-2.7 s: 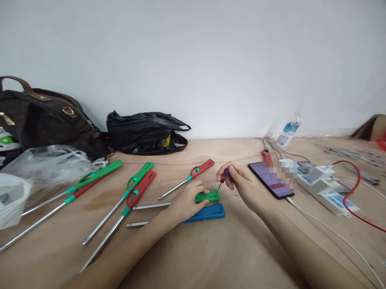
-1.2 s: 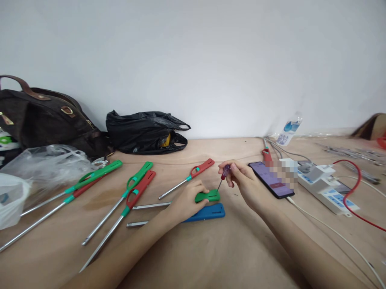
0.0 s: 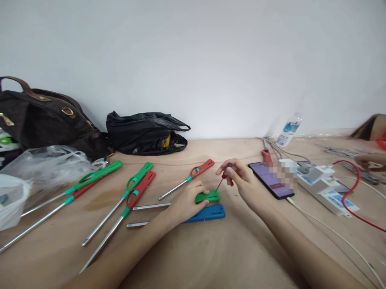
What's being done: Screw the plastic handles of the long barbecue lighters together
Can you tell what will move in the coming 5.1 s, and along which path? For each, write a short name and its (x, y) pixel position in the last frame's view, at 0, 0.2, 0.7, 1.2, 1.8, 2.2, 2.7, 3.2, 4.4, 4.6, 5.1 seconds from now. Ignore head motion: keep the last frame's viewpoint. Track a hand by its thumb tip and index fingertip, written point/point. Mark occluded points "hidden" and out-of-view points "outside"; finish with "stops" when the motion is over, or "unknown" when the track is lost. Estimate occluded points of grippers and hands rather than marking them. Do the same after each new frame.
small purple-handled screwdriver: (224, 177) (232, 172) (230, 189) (229, 191) (229, 186) (241, 186) (243, 186) (235, 170) (225, 174) (219, 171) (217, 168)
red barbecue lighter: (191, 176) (191, 176) (191, 176) (191, 176) (191, 176) (191, 176) (191, 176) (182, 185) (185, 193) stops
left hand: (206, 202)/(209, 199) (205, 202)/(209, 198) (206, 202)/(210, 198) (205, 202)/(208, 200) (206, 202)/(210, 198) (206, 202)/(209, 198) (191, 184)/(199, 179) (190, 185)/(192, 179) (199, 194)/(205, 188) stops
right hand: (226, 166)/(224, 170) (230, 165)/(227, 170) (217, 190)/(217, 192) (223, 191)/(217, 193) (224, 186)/(222, 188) (241, 190)/(240, 194) (243, 189)/(243, 196) (229, 171)/(230, 174) (222, 169)/(222, 172) (216, 166)/(222, 166) (215, 162)/(219, 161)

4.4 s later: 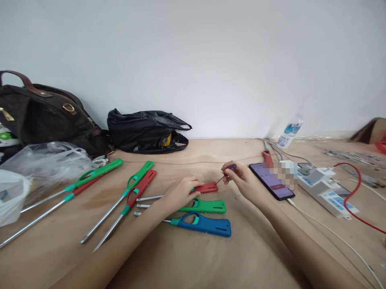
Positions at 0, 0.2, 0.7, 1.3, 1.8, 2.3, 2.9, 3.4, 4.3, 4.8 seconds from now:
small purple-handled screwdriver: (227, 174) (221, 170) stops
right hand: (224, 169)/(223, 172) (218, 166)/(224, 166) (217, 162)/(221, 161) (222, 157)/(217, 166) (222, 157)/(221, 161) (223, 157)/(220, 164) (224, 156)/(223, 163) (222, 157)/(221, 164) (225, 156)/(223, 160) (222, 160)/(224, 160)

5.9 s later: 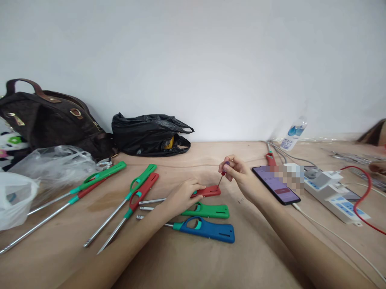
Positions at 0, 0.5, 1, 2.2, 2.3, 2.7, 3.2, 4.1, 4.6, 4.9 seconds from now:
small purple-handled screwdriver: (224, 172) (227, 174) (232, 183) (233, 186) (233, 186) (231, 185) (232, 184) (231, 185) (227, 181) (229, 183)
right hand: (224, 164)/(224, 164) (218, 174)/(222, 176) (221, 187)/(218, 189) (221, 185)/(219, 187) (221, 186)/(219, 187) (221, 186)/(217, 187) (223, 185)/(218, 186) (223, 185)/(219, 186) (221, 183)/(221, 184) (223, 184)/(221, 188)

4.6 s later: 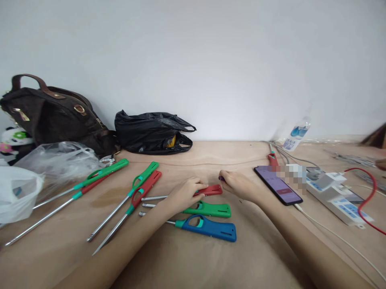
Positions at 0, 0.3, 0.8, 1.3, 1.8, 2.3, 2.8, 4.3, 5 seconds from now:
small purple-handled screwdriver: (229, 180) (231, 182) (230, 183) (235, 180) (243, 188) (237, 180) (220, 194) (214, 169) (215, 169)
red barbecue lighter: (133, 206) (133, 206) (133, 206) (133, 206) (133, 206) (133, 207) (143, 195) (181, 190) (181, 190)
left hand: (203, 195)/(210, 190) (203, 194)/(210, 190) (203, 194)/(209, 190) (204, 194)/(209, 188) (200, 185)/(205, 179) (150, 184)/(149, 182) (157, 185)/(161, 181) (194, 192)/(200, 191) (196, 191)/(201, 191)
right hand: (223, 182)/(223, 183) (225, 183)/(223, 187) (223, 184)/(220, 185) (235, 183)/(234, 186) (245, 197)/(243, 198) (233, 183)/(233, 187) (213, 202)/(206, 195) (210, 165)/(218, 165) (215, 160)/(216, 163)

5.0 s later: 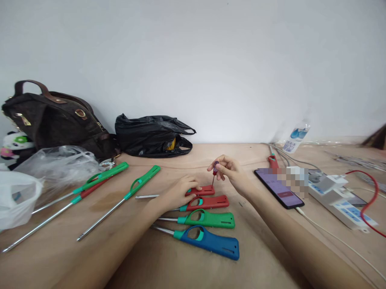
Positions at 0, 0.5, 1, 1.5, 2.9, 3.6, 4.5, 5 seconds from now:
right hand: (215, 163)/(216, 166) (215, 164)/(218, 164) (214, 166)/(216, 165) (215, 162)/(216, 165) (221, 157)/(216, 164) (222, 157)/(215, 169) (217, 162)/(217, 164) (217, 159)/(214, 165)

